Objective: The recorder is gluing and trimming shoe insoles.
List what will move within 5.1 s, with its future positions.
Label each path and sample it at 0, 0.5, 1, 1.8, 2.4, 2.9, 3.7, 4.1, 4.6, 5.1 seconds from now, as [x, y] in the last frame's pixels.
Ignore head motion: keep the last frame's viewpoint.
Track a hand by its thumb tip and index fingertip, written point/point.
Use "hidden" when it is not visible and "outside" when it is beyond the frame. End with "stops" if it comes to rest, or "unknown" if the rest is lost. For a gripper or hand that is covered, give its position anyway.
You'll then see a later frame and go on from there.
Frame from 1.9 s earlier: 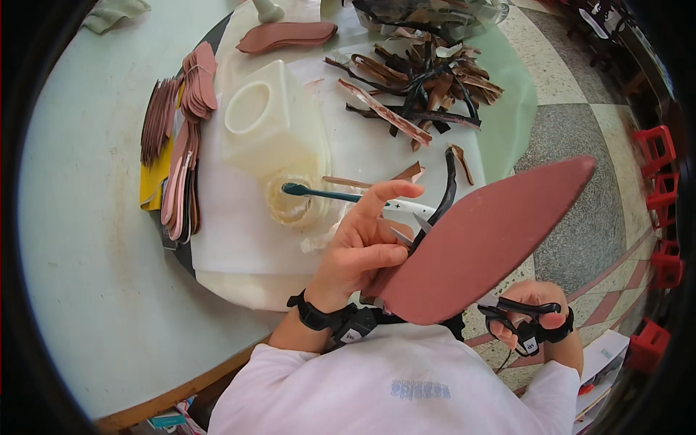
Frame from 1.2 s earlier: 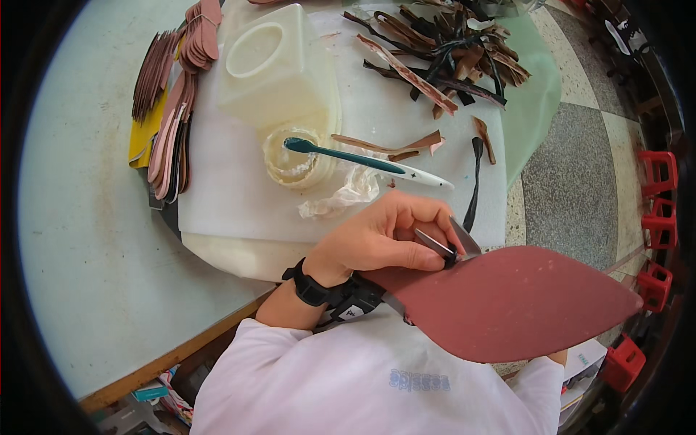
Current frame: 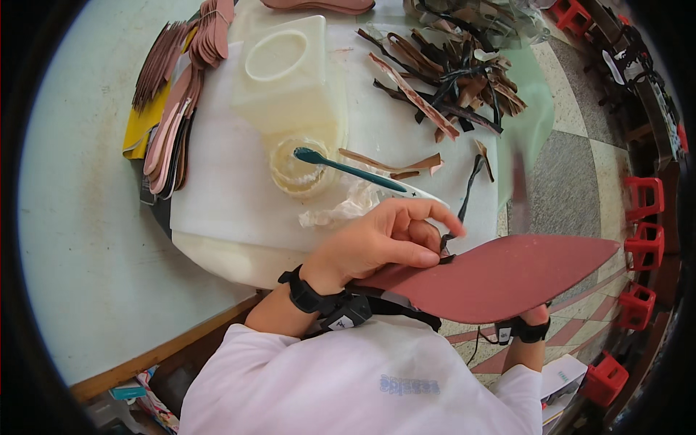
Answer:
pink insole with black edge trim: [489, 278] [483, 145] [526, 205] [462, 173] [463, 181] [491, 200] [272, 138] [180, 131] [178, 119] [172, 120]
black-handled scissors: [518, 223] [539, 281] [444, 143] [407, 140] [419, 151] stops
black trim strip: [465, 201] [421, 143] [464, 171] hidden hidden hidden hidden hidden hidden hidden
left hand: [437, 265]/[452, 245] [424, 176]/[423, 134] [456, 218]/[460, 158] [398, 208]/[401, 167] [415, 227]/[422, 204] [409, 257]/[413, 241] [223, 257]/[235, 245] [150, 196]/[164, 195] [149, 148]/[165, 154] [148, 162]/[148, 150]
right hand: [530, 274]/[528, 269] [520, 323]/[544, 306] [478, 212]/[479, 177] [506, 126]/[496, 99] [457, 250]/[456, 243] [464, 268]/[463, 242] [248, 194]/[256, 175] [163, 211]/[184, 180] [62, 343]/[116, 320] unknown

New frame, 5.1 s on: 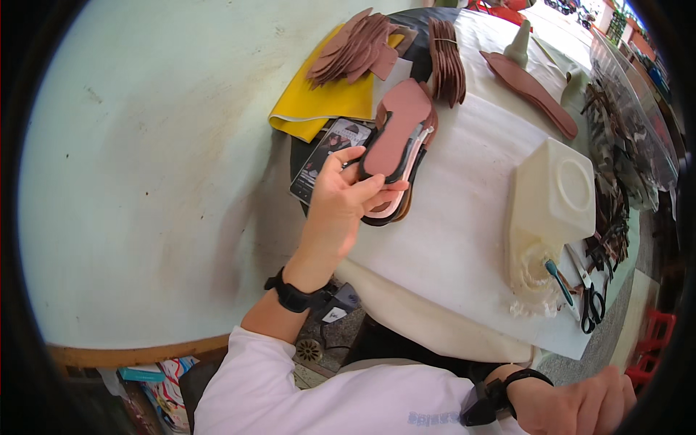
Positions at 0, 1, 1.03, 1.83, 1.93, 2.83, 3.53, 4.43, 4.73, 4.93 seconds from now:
plain pink insole: [531, 90] [531, 90] [531, 90] [531, 93] [530, 93] [568, 233] [474, 218] [498, 230] [510, 238] [501, 228]
left hand: [380, 174]/[364, 151] [509, 257]/[517, 210] [514, 255]/[522, 207] [490, 208]/[490, 192] [491, 208]/[491, 193] [501, 217]/[508, 225] [483, 328]/[488, 284] [489, 322]/[494, 280] [493, 322]/[499, 285] [490, 313]/[497, 281]

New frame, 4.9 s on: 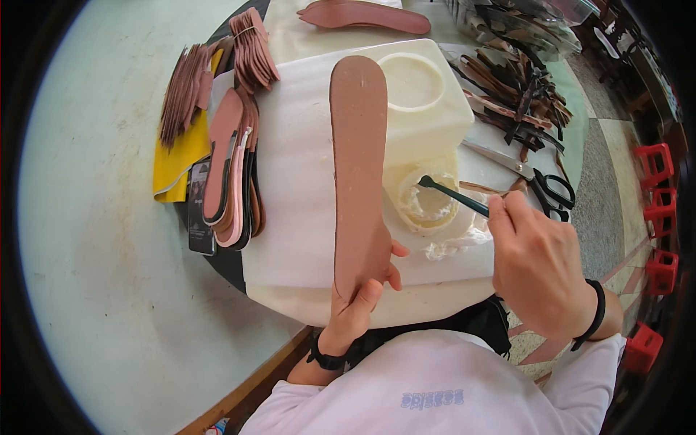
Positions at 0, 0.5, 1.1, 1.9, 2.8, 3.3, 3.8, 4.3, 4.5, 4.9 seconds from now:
plain pink insole: [359, 179] [362, 187] [401, 185] [449, 202] [411, 230] [400, 235] [405, 237] [390, 236] [397, 236] [406, 229]
teal and white toothbrush: [478, 208] [477, 209] [493, 214] [520, 236] [528, 204] [538, 191] [538, 184] [517, 211] [538, 182] [531, 216]
left hand: [377, 284]/[383, 238] [376, 275]/[392, 239] [393, 279]/[408, 259] [433, 285]/[434, 250] [392, 309]/[393, 267] [379, 313]/[385, 300] [378, 312]/[387, 302] [369, 311]/[382, 298] [372, 310]/[385, 295] [381, 299]/[391, 288]
right hand: [509, 241]/[505, 210] [517, 245]/[510, 211] [524, 240]/[517, 224] [545, 259]/[541, 234] [547, 239]/[546, 214] [556, 229]/[557, 203] [553, 215]/[557, 191] [541, 234]/[542, 210] [548, 222]/[550, 196] [545, 245]/[547, 219]

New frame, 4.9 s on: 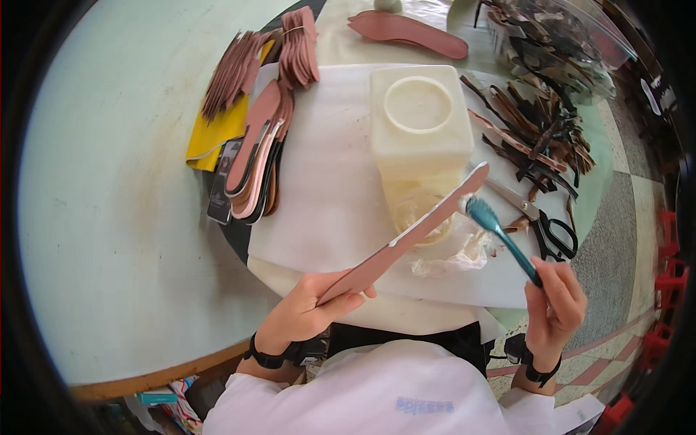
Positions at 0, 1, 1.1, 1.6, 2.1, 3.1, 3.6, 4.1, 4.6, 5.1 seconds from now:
plain pink insole: [405, 241] [402, 248] [401, 244] [387, 237] [383, 241] [387, 247] [380, 241] [379, 234] [382, 231] [386, 220]
teal and white toothbrush: [515, 252] [542, 216] [539, 214] [517, 222] [517, 221] [508, 231] [515, 229] [516, 218] [507, 225] [502, 244]
left hand: [359, 297]/[372, 290] [351, 305]/[371, 292] [348, 305]/[366, 290] [336, 301]/[352, 286] [329, 296]/[345, 287] [332, 296]/[349, 286] [327, 294]/[346, 277] [331, 294]/[352, 271] [334, 292]/[355, 269] [341, 293]/[365, 271]
right hand: [530, 286]/[535, 260] [545, 266]/[553, 243] [547, 265]/[550, 243] [544, 261]/[536, 246] [543, 259]/[535, 243] [532, 265]/[520, 255] [533, 272]/[528, 252] [526, 264]/[523, 244] [519, 268]/[518, 247] [508, 281]/[510, 259]

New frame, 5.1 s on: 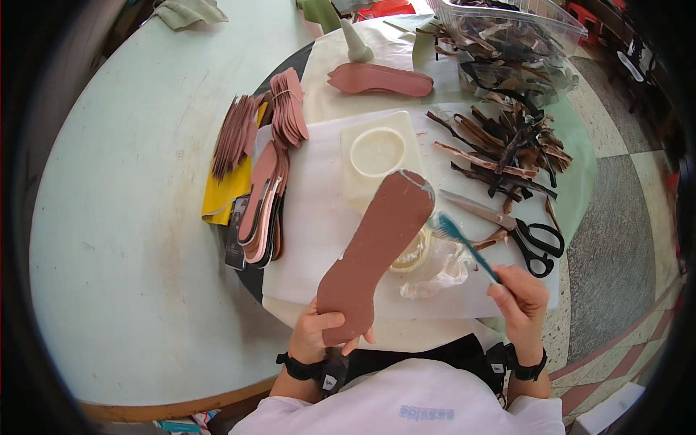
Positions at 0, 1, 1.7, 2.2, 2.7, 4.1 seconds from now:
plain pink insole: [372, 252] [406, 255] [420, 246] [426, 255] [429, 250] [424, 243]
teal and white toothbrush: [478, 258] [505, 237] [473, 289] [486, 291] [507, 260] [518, 223]
left hand: [338, 316]/[360, 298] [358, 315]/[386, 321] [369, 303]/[403, 303] [379, 304]/[413, 304] [379, 304]/[413, 304] [374, 304]/[406, 300]
right hand: [490, 290]/[489, 270] [515, 263]/[522, 242] [493, 296]/[494, 280] [500, 302]/[498, 284] [512, 283]/[514, 264] [522, 253]/[531, 233]

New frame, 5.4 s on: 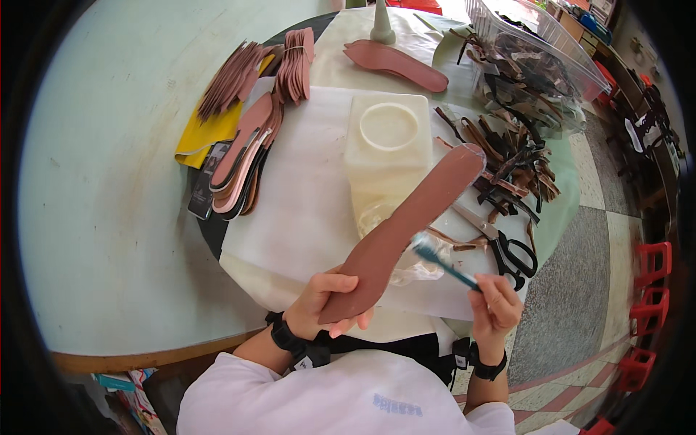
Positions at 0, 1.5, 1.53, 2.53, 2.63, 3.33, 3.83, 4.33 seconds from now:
plain pink insole: [406, 225] [389, 240] [386, 243] [369, 217] [371, 217] [338, 206] [349, 205] [350, 207]
teal and white toothbrush: [459, 276] [505, 242] [508, 240] [469, 268] [467, 270] [443, 266] [449, 266] [466, 260]
left hand: [352, 277]/[381, 282] [356, 314]/[365, 289] [350, 313]/[359, 287] [345, 295]/[347, 247] [349, 292]/[350, 245] [323, 275]/[332, 235] stops
right hand: [475, 290]/[483, 274] [509, 284]/[505, 269] [511, 285]/[505, 269] [480, 303]/[458, 304] [478, 306]/[455, 307] [457, 305]/[453, 296] [458, 302]/[461, 287] [467, 299]/[471, 287]

